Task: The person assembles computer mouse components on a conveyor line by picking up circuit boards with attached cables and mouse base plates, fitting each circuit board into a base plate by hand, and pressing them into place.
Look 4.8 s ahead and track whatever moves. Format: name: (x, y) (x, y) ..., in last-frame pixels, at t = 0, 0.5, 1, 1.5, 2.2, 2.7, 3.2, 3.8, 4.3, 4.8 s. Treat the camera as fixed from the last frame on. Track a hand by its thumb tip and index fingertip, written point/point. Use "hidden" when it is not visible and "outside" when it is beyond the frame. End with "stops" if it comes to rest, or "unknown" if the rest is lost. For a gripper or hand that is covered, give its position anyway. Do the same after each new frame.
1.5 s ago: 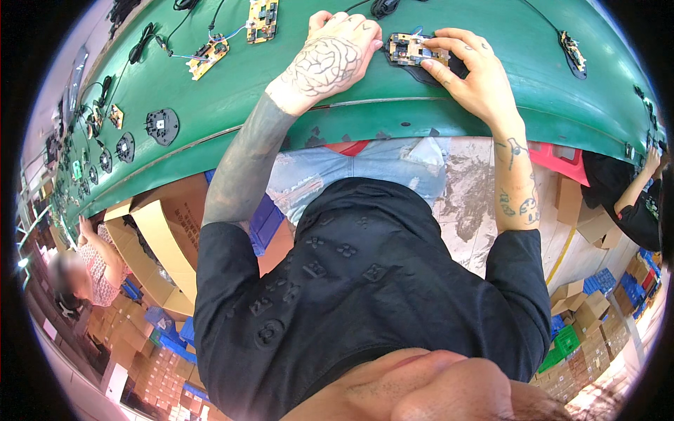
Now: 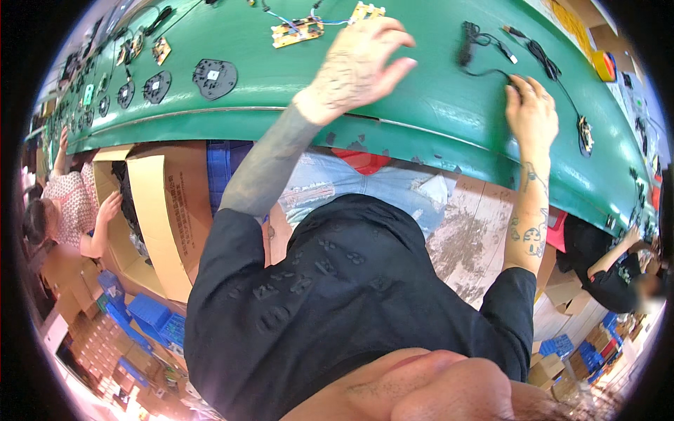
black mouse base plate: (215, 78) (243, 71) (379, 72) (383, 75) (396, 75) (404, 77) (409, 80) (416, 81) (424, 82) (426, 86)
circuit board with cable: (365, 13) (372, 25) (451, 21) (447, 29) (411, 34) (411, 39) (423, 38) (426, 36) (438, 40) (438, 40)
left hand: (410, 64)/(408, 45) (220, 84)/(229, 55) (358, 55)/(355, 30) (360, 82)/(355, 58) (366, 60)/(359, 50) (373, 71)/(361, 69) (376, 74)/(372, 63) (383, 70)/(399, 61) (390, 74)/(399, 60) (395, 74)/(414, 63)
right hand: (511, 87)/(515, 78) (387, 49)/(386, 11) (454, 17)/(455, 18) (439, 19)/(431, 21) (415, 45)/(409, 24) (414, 49)/(410, 28) (422, 44)/(426, 29) (430, 46)/(432, 26) (457, 40)/(465, 22) (432, 83)/(433, 77)

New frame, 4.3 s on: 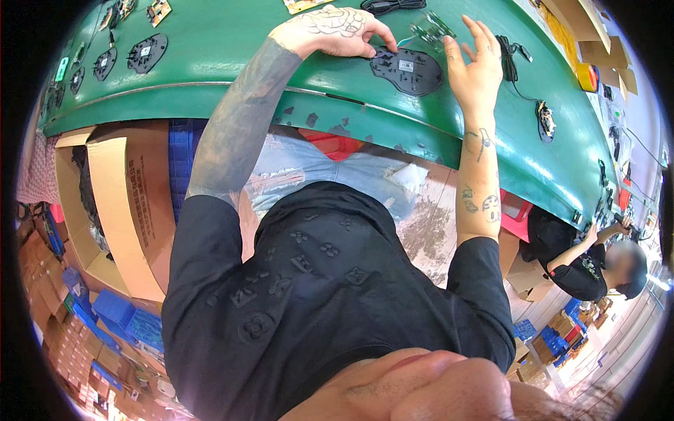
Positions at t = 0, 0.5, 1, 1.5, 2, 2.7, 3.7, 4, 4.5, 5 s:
black mouse base plate: (408, 71) (408, 74) (415, 74) (414, 83) (421, 87) (424, 91) (433, 94) (436, 93) (440, 99) (445, 100)
circuit board with cable: (434, 32) (434, 32) (433, 30) (414, 63) (420, 73) (423, 74) (438, 82) (443, 80) (447, 86) (451, 88)
left hand: (372, 59)/(383, 45) (377, 59)/(397, 50) (379, 58)/(398, 52) (388, 61)/(404, 47) (391, 71)/(399, 59) (411, 88)/(405, 60) (413, 84)/(422, 60) (422, 91)/(428, 70) (427, 93)/(430, 70) (435, 95)/(450, 71)
right hand: (449, 33)/(462, 17) (416, 73)/(417, 66) (433, 40)/(445, 20) (427, 77)/(427, 62) (430, 91)/(425, 78) (437, 96)/(425, 79) (445, 87)/(445, 74) (441, 95)/(444, 76) (452, 94)/(455, 85) (455, 93)/(458, 83)

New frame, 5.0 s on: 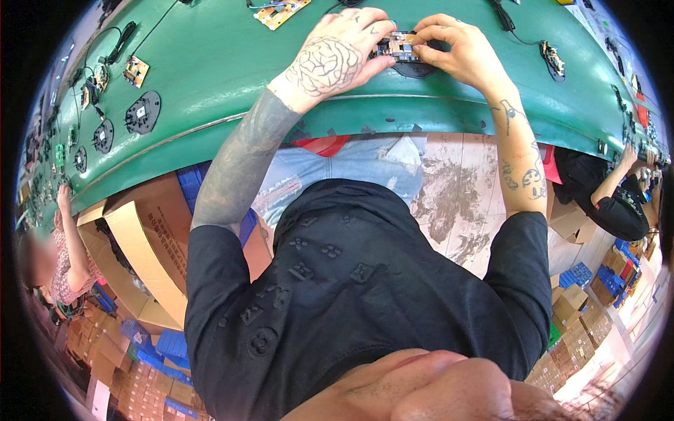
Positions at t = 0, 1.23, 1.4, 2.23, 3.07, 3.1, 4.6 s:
black mouse base plate: (408, 61) (412, 35) (404, 44) (420, 56) (416, 61) (416, 61) (435, 58)
circuit board with cable: (400, 47) hidden hidden (413, 45) (408, 48) (409, 48) (427, 47)
left hand: (394, 61)/(398, 29) (384, 15)/(376, 25) (384, 20)/(378, 20) (385, 58)/(401, 39) (390, 63)/(391, 37) (390, 63)/(390, 37) (381, 20)/(368, 15)
right hand: (417, 50)/(417, 38) (422, 42)/(427, 32) (416, 46)/(420, 37) (470, 37)/(478, 21) (424, 53)/(426, 44) (425, 53)/(426, 44) (448, 51)/(449, 45)

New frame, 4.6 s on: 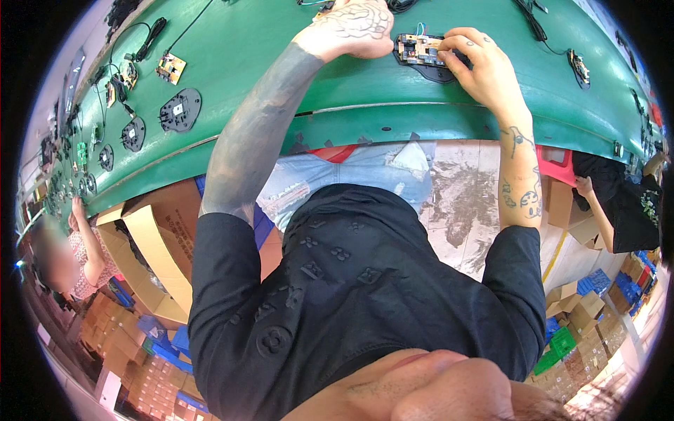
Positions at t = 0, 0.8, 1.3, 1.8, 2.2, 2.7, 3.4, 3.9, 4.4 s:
black mouse base plate: (430, 61) (496, 42) (522, 38) (524, 47) stops
circuit board with cable: (421, 51) (494, 34) (523, 32) (521, 41) stops
circuit board with cable: (325, 8) (342, 5) (322, 33) outside outside (161, 235) hidden hidden hidden
black mouse base plate: (180, 111) (180, 111) (180, 111) (180, 111) (180, 111) (180, 111) (180, 111) (180, 111) (274, 76)
circuit board with cable: (171, 68) (171, 68) (171, 68) (171, 68) (171, 68) (171, 68) (193, 66) (258, 28) (331, 9)
left hand: (380, 28)/(368, 24) (335, 28)/(326, 7) (287, 47)/(285, 29) (289, 35)/(286, 29) (298, 34)/(295, 29) (333, 51)/(327, 45) (227, 385)/(216, 383) (162, 140)/(148, 118) (253, 96)/(242, 71)
right hand: (445, 53)/(446, 47) (480, 24)/(481, 16) (514, 33)/(520, 17) (321, 12)/outside outside (192, 210)/(165, 248) (210, 57)/(218, 37) outside/(257, 0) outside

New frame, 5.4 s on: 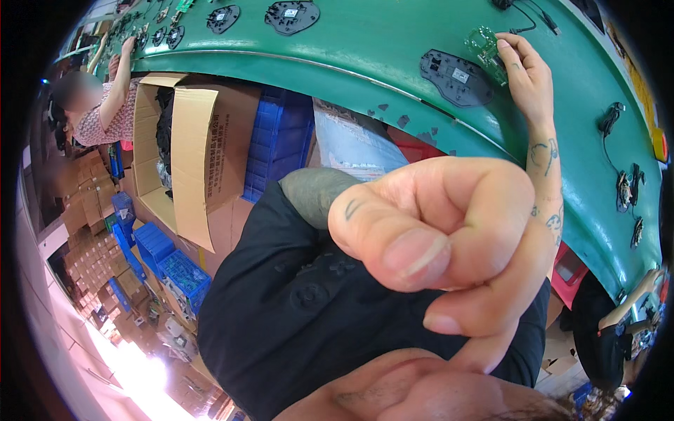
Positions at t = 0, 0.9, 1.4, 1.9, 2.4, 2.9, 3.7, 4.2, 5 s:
black mouse base plate: (457, 78) (457, 78) (457, 78) (478, 93) (483, 98) (485, 97) (492, 103) (497, 109) (503, 123)
circuit board with cable: (488, 55) (539, 52) (499, 54) (493, 56) (505, 56) (505, 56) (493, 79) (494, 94) (501, 104)
left hand: (342, 258)/(422, 292) (474, 22)/(460, 22) (448, 50)/(443, 44) (447, 69)/(435, 60) (455, 76)/(471, 69) (461, 74)/(473, 69) (460, 71)/(479, 67) (470, 76)/(480, 65) (483, 112)/(486, 90)
right hand: (501, 43)/(496, 38) (535, 44)/(529, 37) (500, 54)/(494, 44) (493, 54)/(498, 45) (496, 92)/(499, 82) (498, 91)/(500, 76) (504, 100)/(505, 82) (505, 115)/(501, 99) (517, 132)/(505, 111)

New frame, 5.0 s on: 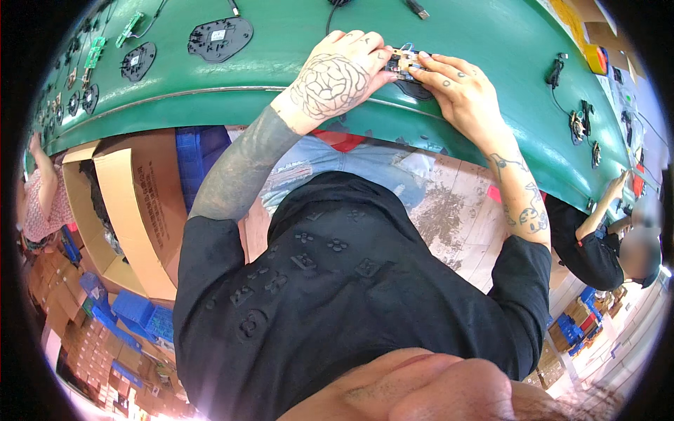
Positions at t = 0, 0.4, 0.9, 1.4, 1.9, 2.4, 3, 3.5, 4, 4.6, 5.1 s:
black mouse base plate: (414, 81) (414, 73) (415, 71) (418, 73) (420, 76) (485, 77) (552, 89) stops
circuit board with cable: (406, 64) (406, 56) (407, 58) (413, 61) (416, 65) (486, 69) (554, 84) stops
black mouse base plate: (220, 38) (220, 38) (220, 38) (220, 38) (220, 38) (220, 38) (240, 47) (363, 52) (381, 52) stops
circuit board with cable: hidden hidden outside outside outside outside outside outside (446, 27) (412, 3) (415, 8)
left hand: (390, 78)/(387, 55) (401, 73)/(406, 42) (366, 57)/(365, 37) (379, 55)/(378, 51) (391, 59)/(394, 56) (408, 64)/(406, 56) (240, 45)/(236, 20) (349, 40)/(339, 9) (406, 14)/outside (356, 30)/(354, 23) (382, 41)/(378, 15)
right hand: (431, 86)/(413, 69) (435, 80)/(414, 60) (431, 68)/(431, 57) (434, 70)/(436, 61) (431, 73)/(432, 60) (416, 80)/(417, 63) (476, 5)/outside outside outside (403, 4)/outside (410, 3)/outside

